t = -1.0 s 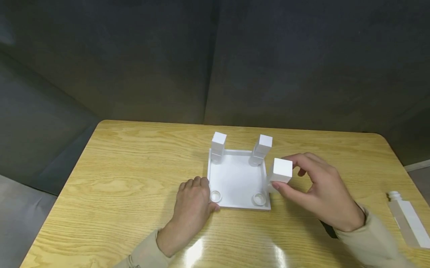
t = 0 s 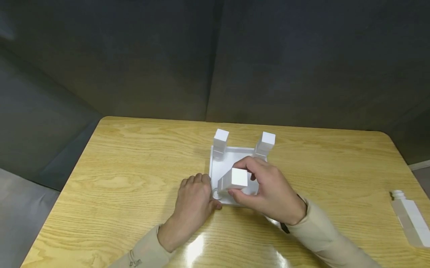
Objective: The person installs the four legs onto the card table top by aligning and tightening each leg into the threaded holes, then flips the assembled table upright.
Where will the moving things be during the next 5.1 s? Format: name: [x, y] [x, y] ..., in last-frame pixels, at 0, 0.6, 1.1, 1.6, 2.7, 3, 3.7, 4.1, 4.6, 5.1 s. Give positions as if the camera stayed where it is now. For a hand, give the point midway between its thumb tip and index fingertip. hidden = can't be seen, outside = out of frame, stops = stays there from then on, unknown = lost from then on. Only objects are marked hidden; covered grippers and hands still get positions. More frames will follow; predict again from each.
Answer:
white square table leg: [232, 181] [223, 184] [221, 184] stops
right hand: [238, 179] [228, 181] [227, 180] [225, 184] [228, 181] [224, 180] [224, 180] [228, 179] [221, 180] [228, 179]

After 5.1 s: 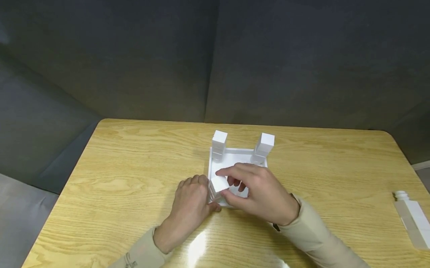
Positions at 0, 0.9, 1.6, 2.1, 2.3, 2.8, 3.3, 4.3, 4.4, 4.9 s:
right hand: [227, 182] [225, 185] [218, 186] [223, 185] [218, 182] [225, 184] [216, 184] [221, 186] [225, 185] [252, 181]

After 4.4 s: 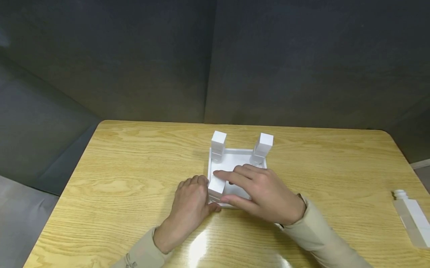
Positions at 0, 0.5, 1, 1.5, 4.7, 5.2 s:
right hand: [224, 185] [251, 180] [270, 179] [291, 180] unknown

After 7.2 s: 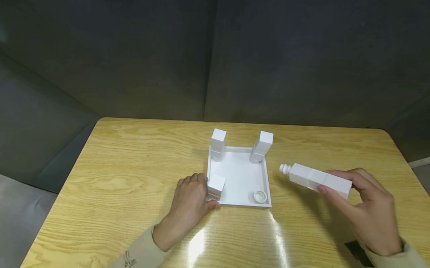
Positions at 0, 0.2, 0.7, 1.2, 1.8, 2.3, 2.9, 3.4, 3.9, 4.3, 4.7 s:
white square table leg: [317, 180] [312, 178] [299, 179] [285, 184] [274, 187] [269, 188] stops
right hand: [327, 180] [322, 178] [303, 175] [286, 178] [274, 181] [267, 184] [272, 181] [270, 183] [276, 179] [279, 178] [280, 177]

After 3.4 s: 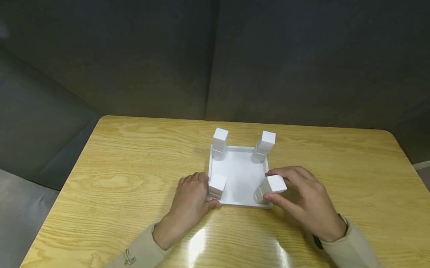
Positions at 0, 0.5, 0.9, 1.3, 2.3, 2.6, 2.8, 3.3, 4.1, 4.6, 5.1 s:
right hand: [272, 183] [278, 179] [281, 178] [282, 177] [280, 183] [281, 185] [279, 185] stops

